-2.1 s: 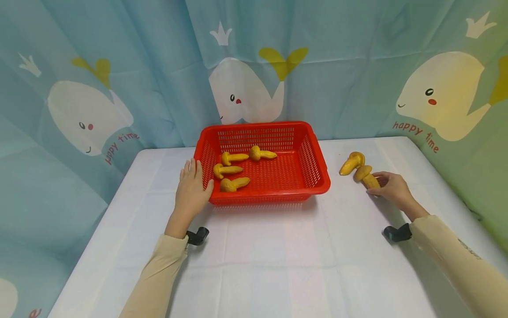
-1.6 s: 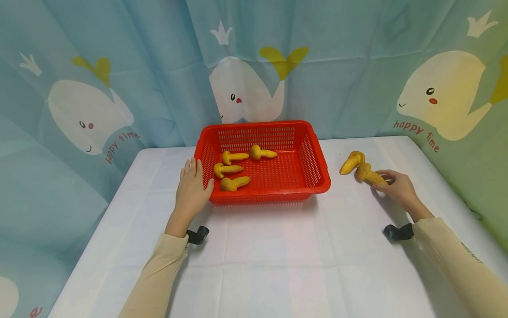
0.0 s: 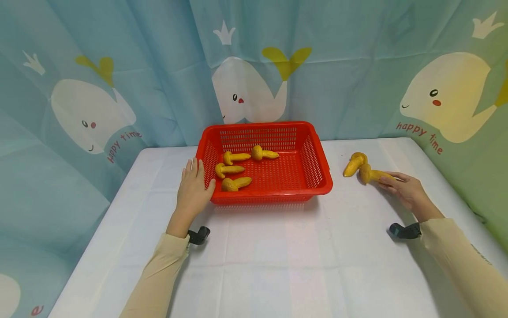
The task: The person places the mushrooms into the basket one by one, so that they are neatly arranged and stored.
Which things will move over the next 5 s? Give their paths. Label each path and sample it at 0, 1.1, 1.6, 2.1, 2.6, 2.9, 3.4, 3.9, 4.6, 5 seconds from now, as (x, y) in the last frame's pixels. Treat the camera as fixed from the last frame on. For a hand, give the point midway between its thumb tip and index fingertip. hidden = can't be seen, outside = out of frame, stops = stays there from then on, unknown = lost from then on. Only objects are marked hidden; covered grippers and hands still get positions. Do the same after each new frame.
yellow mushroom with brownish cap: (375, 176) (373, 175) (376, 166) (377, 150) (367, 136) (359, 127) (343, 116) (323, 115) (295, 123) (282, 133)
right hand: (382, 176) (383, 176) (387, 169) (392, 155) (380, 138) (374, 128) (357, 117) (334, 114) (304, 120) (294, 129)

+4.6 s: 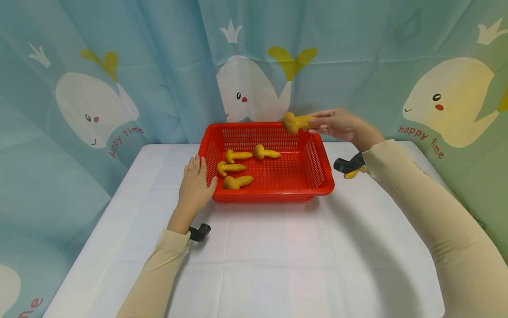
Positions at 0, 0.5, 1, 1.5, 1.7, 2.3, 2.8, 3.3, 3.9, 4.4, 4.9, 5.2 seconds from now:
yellow mushroom with brownish cap: (298, 123) (286, 133) (277, 135) (268, 139) (267, 140) (264, 150) (264, 153) (263, 158) (265, 166) (264, 168) stops
right hand: (308, 120) (297, 130) (287, 132) (279, 136) (278, 137) (273, 145) (272, 149) (271, 153) (271, 158) (271, 160) stops

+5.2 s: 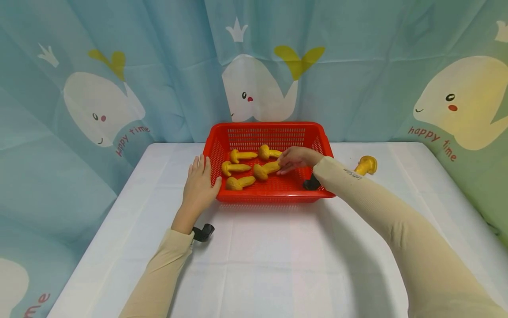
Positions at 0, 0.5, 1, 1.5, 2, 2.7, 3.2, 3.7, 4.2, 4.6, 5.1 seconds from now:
right hand: (277, 164) (269, 164) (272, 164) (275, 160) (281, 148) (313, 130) (347, 128) (370, 142) (376, 160) (376, 166) (375, 167)

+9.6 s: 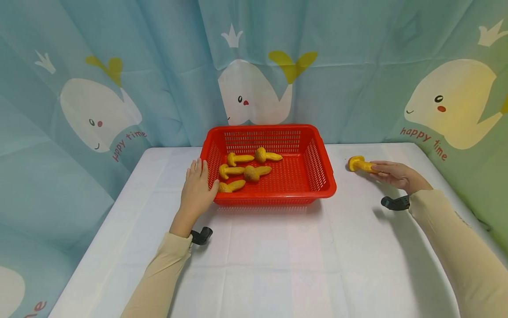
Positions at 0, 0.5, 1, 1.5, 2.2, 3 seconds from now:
yellow mushroom: (361, 164) (361, 164) (364, 158) (364, 153) (365, 137) (353, 121)
right hand: (373, 166) (373, 165) (377, 161) (378, 154) (379, 137) (365, 119)

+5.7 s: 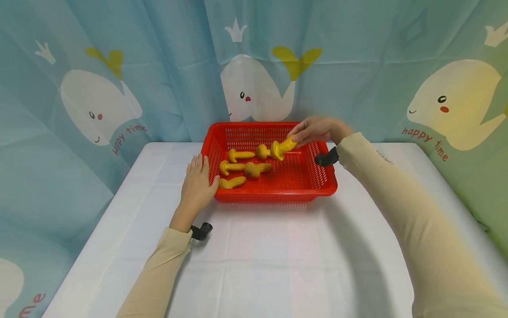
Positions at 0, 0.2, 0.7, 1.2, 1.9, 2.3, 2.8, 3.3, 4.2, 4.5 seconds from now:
yellow mushroom: (283, 148) (281, 151) (277, 159) (275, 165) (276, 171) stops
right hand: (289, 139) (287, 144) (282, 151) (279, 157) (280, 162) (280, 165) (282, 163) (284, 162) stops

